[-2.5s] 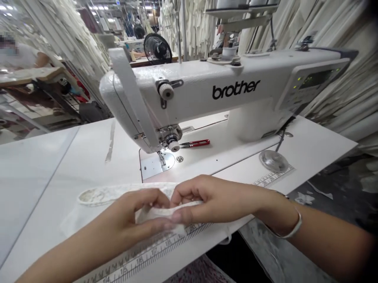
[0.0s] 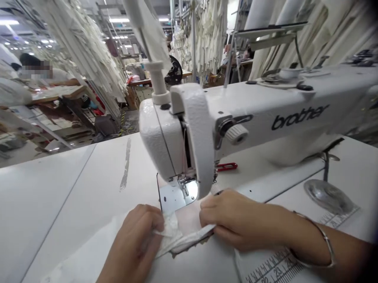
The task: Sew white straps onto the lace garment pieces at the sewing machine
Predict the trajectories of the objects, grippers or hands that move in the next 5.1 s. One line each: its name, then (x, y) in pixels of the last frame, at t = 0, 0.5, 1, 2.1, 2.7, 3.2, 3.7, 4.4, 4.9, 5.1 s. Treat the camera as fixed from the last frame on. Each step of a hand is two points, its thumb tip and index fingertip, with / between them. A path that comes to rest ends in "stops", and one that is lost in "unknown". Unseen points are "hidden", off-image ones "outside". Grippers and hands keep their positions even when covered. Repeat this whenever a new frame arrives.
white lace garment piece with strap: (103, 250) (98, 250) (103, 271) outside (128, 246) (135, 225) (186, 222) (125, 237) (127, 222) (184, 227)
left hand: (155, 228)/(160, 229) (161, 233)/(169, 239) (173, 249)/(174, 254) (170, 236)/(166, 234) (182, 199)/(174, 194) unknown
right hand: (216, 230)/(212, 238) (178, 218)/(178, 210) (175, 236)/(172, 229) (178, 245)/(167, 215) (196, 229)/(198, 227) (195, 224)/(187, 217) (192, 234)/(190, 222) (206, 233)/(201, 224) (206, 229)/(197, 223) (205, 234)/(192, 226)

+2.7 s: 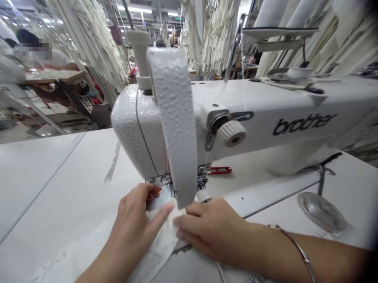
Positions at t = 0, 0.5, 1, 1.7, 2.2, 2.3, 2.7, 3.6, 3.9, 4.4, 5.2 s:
white lace garment piece with strap: (100, 248) (111, 225) (170, 224) (97, 238) (102, 221) (167, 230) (119, 208) (94, 238) (92, 235) (94, 235) (99, 235)
right hand: (179, 233)/(182, 231) (178, 228)/(171, 220) (174, 239)/(175, 225) (189, 239)/(185, 229) (189, 235)/(181, 227) (188, 239)/(176, 229) (188, 233)/(177, 229) (183, 224)/(182, 229) (184, 224)/(184, 229) (186, 228)/(184, 231) (187, 227)/(181, 225)

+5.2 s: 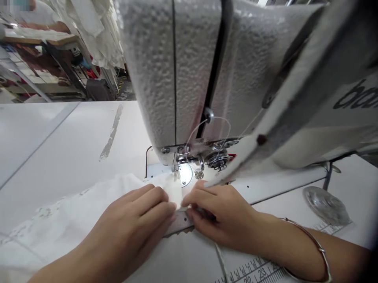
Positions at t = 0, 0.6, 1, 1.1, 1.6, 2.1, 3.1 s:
white lace garment piece with strap: (92, 212) (90, 212) (94, 206) (95, 207) (96, 204) (95, 206) (93, 196)
left hand: (169, 211)/(176, 212) (167, 210)/(176, 213) (168, 209)/(175, 211) (168, 212)/(175, 211) (168, 209)/(179, 209) (170, 193)/(179, 193) (166, 188)/(171, 187)
right hand: (191, 211)/(184, 208) (190, 209)/(190, 215) (190, 207)/(194, 214) (190, 209)/(194, 216) (190, 207)/(193, 214) (188, 191)/(189, 193) (182, 180)/(184, 183)

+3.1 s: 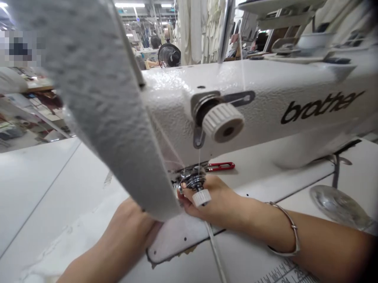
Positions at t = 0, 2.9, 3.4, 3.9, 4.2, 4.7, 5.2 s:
white lace garment piece with strap: (97, 226) (77, 247) (75, 242) (92, 235) (93, 230) (64, 254) hidden
left hand: (165, 208)/(171, 206) (159, 201)/(161, 203) (158, 199)/(153, 199) (159, 204)/(160, 212) (164, 202)/(166, 204) (161, 207)/(166, 209) outside

